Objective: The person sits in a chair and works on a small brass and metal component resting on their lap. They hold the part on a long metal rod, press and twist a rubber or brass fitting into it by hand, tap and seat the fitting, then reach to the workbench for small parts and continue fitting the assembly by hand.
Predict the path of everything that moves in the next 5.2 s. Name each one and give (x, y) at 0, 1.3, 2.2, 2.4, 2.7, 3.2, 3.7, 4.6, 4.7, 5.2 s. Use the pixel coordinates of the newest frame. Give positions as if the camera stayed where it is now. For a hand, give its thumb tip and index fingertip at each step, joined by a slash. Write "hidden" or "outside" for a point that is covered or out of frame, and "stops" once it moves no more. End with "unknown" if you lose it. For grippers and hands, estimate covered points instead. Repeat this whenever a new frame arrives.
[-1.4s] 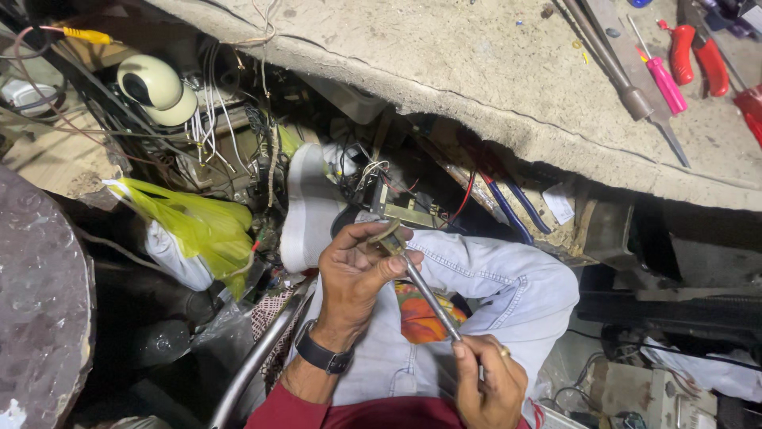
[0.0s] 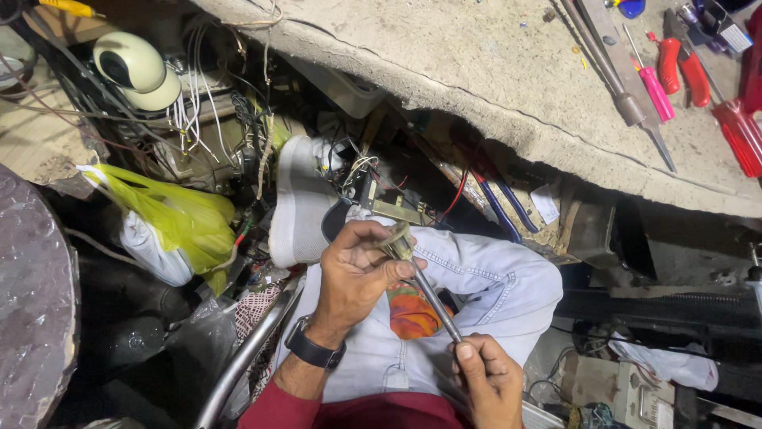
metal rod with conical brass-coloured fitting: (426, 290) (433, 305) (439, 380) (439, 386) (441, 379) (446, 382) (445, 383) (443, 379) stops
left hand: (408, 265)/(391, 234) (430, 279)/(432, 243) (451, 348)/(462, 322) (451, 357)/(460, 331) (452, 348)/(465, 322) (459, 353)/(475, 318) (460, 355)/(471, 327) (455, 350)/(470, 323) (461, 357)/(475, 323) (456, 353)/(468, 318)
right hand: (464, 347)/(455, 350) (439, 358)/(422, 377) (497, 366)/(462, 342) (490, 367)/(462, 350) (496, 361)/(498, 339) (496, 352)/(501, 336) (499, 358)/(471, 345) (495, 348)/(488, 333) (497, 355)/(489, 343) (490, 353)/(503, 332)

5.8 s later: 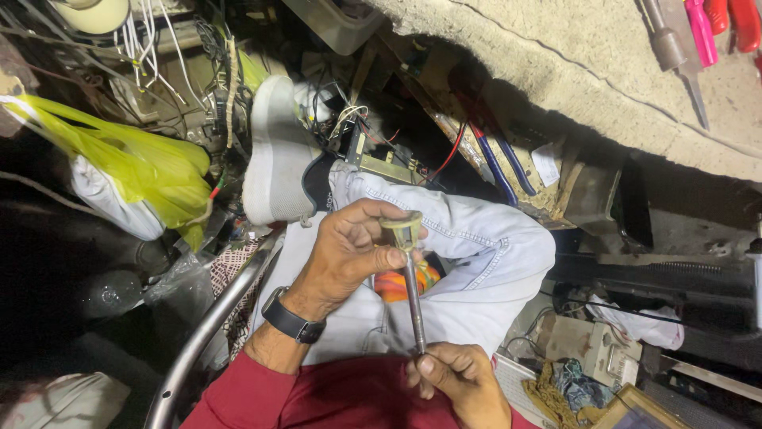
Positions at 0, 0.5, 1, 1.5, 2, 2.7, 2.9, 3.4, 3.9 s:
metal rod with conical brass-coloured fitting: (412, 285) (425, 275) (404, 321) (405, 342) (407, 344) (399, 339) (400, 344) (425, 336) (435, 306)
left hand: (403, 258)/(407, 218) (410, 249)/(408, 209) (410, 274)/(424, 240) (427, 287)/(446, 270) (430, 291)/(453, 277) (430, 281)/(459, 262) (436, 292)/(460, 269) (450, 295)/(464, 260) (452, 271)/(441, 223)
right hand: (423, 361)/(414, 377) (441, 333)/(444, 323) (440, 329)/(455, 284) (471, 285)/(442, 280) (477, 310)/(448, 289) (470, 299)/(468, 288) (477, 302)/(460, 293) (470, 290)/(485, 276) (445, 352)/(415, 362)

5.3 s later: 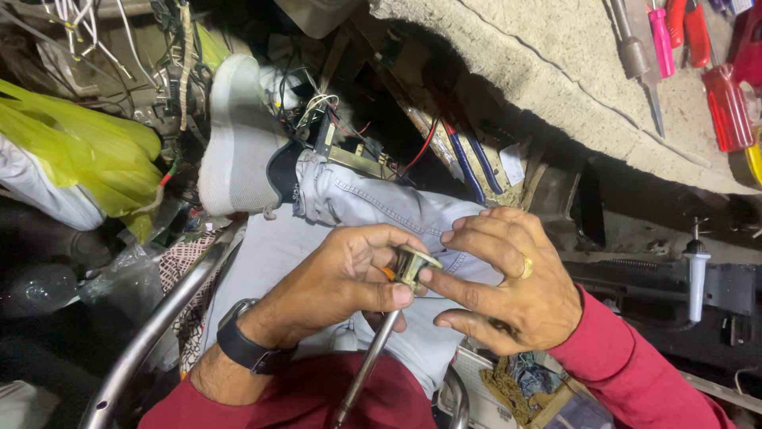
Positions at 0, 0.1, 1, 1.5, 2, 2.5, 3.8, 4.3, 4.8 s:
metal rod with conical brass-coloured fitting: (380, 340) (376, 343) (377, 348) (398, 342) (388, 352) (370, 359) (392, 291) (388, 282) (390, 283)
left hand: (410, 295)/(426, 259) (414, 297)/(432, 265) (409, 305)/(431, 274) (432, 306)/(437, 263) (430, 322)/(433, 278) (414, 322)/(419, 294) (407, 261)/(407, 216) (393, 249)/(391, 204) (391, 244)/(384, 206)
right hand: (441, 324)/(429, 280) (441, 331)/(428, 284) (453, 362)/(485, 288) (444, 339)/(492, 274) (437, 356)/(468, 306) (425, 346)/(435, 305) (390, 364)/(373, 382) (383, 350)/(382, 357) (406, 346)/(380, 347)

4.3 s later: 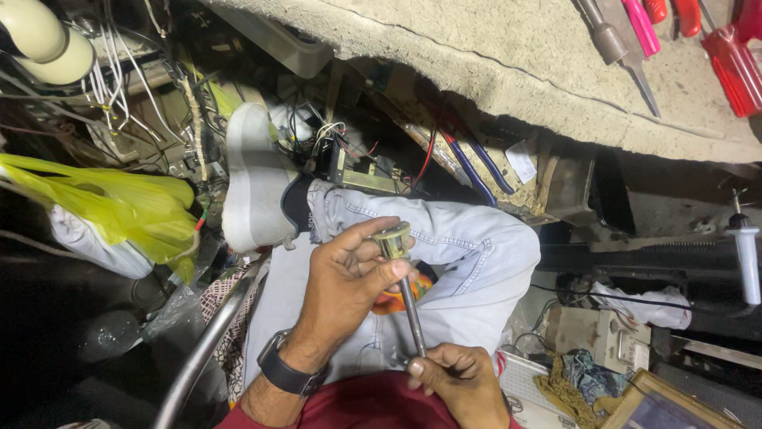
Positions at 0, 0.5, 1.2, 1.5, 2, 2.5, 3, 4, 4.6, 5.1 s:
metal rod with conical brass-coloured fitting: (407, 298) (408, 298) (408, 309) (404, 290) (409, 288) (414, 288) (416, 289) (415, 331) (403, 361) (407, 364)
left hand: (403, 266)/(396, 222) (400, 261)/(390, 225) (408, 275)/(402, 238) (392, 254)/(380, 219) (392, 257)/(383, 217) (398, 255)/(390, 218) (400, 254)/(390, 216) (414, 280)/(418, 242) (418, 304)/(432, 272) (420, 311)/(434, 275)
right hand: (415, 366)/(415, 373) (435, 360)/(411, 363) (445, 345)/(461, 313) (420, 357)/(423, 353) (442, 354)/(437, 386) (436, 353)/(437, 355) (437, 349)/(435, 366) (443, 350)/(456, 290) (445, 296)/(433, 277) (455, 302)/(423, 298)

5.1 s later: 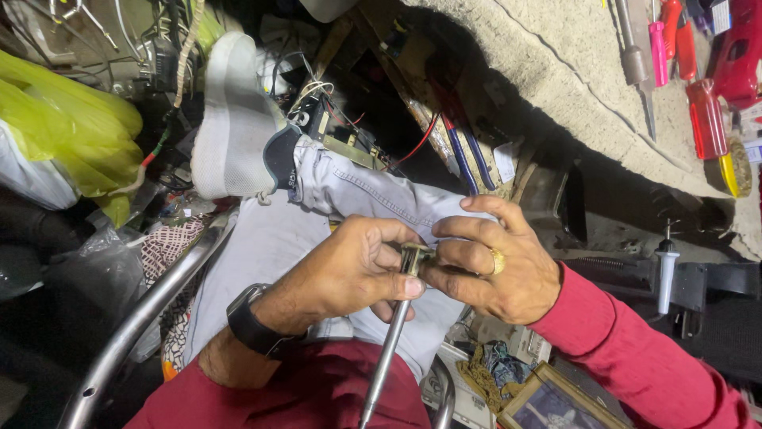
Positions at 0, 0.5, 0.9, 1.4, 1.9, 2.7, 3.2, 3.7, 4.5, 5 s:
metal rod with conical brass-coloured fitting: (393, 334) (391, 341) (395, 328) (387, 323) (378, 318) (380, 317) (383, 312) (393, 295) (397, 281) (402, 300)
left hand: (415, 285)/(427, 253) (422, 291)/(430, 264) (417, 293)/(425, 259) (401, 287)/(406, 251) (393, 275)/(400, 241) (394, 284)/(401, 250) (399, 278)/(409, 248) (406, 259)/(412, 220) (400, 250)/(400, 214) (406, 276)/(413, 240)
right hand: (447, 280)/(422, 272) (477, 268)/(481, 251) (426, 285)/(429, 253) (412, 270)/(413, 257) (401, 260)/(401, 243) (408, 265)/(411, 255) (452, 275)/(438, 255) (386, 367)/(364, 373) (379, 367)/(389, 339) (421, 263)/(434, 228)

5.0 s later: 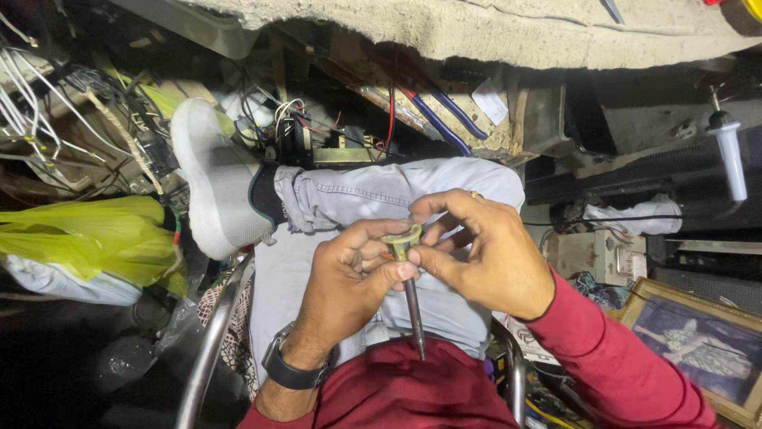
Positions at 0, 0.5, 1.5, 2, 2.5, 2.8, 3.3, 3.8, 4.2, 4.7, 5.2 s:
metal rod with conical brass-coloured fitting: (412, 294) (404, 306) (411, 320) (407, 319) (406, 320) (403, 293) (405, 278) (407, 283) (409, 296) (384, 287) (389, 281)
left hand: (409, 268)/(406, 229) (402, 277)/(403, 239) (411, 291)/(416, 250) (410, 292)/(414, 252) (409, 292)/(413, 254) (395, 262)/(397, 223) (389, 248)/(381, 210) (399, 257)/(395, 222) (406, 272)/(408, 239) (362, 248)/(364, 211) (365, 250)/(367, 210)
right hand: (416, 253)/(416, 213) (410, 259)/(411, 239) (446, 270)/(434, 247) (417, 268)/(419, 250) (415, 269)/(415, 249) (440, 311)/(413, 312) (430, 336)/(425, 351) (448, 309)/(439, 284) (433, 249)/(437, 227) (419, 347)/(407, 359) (415, 347)/(414, 360)

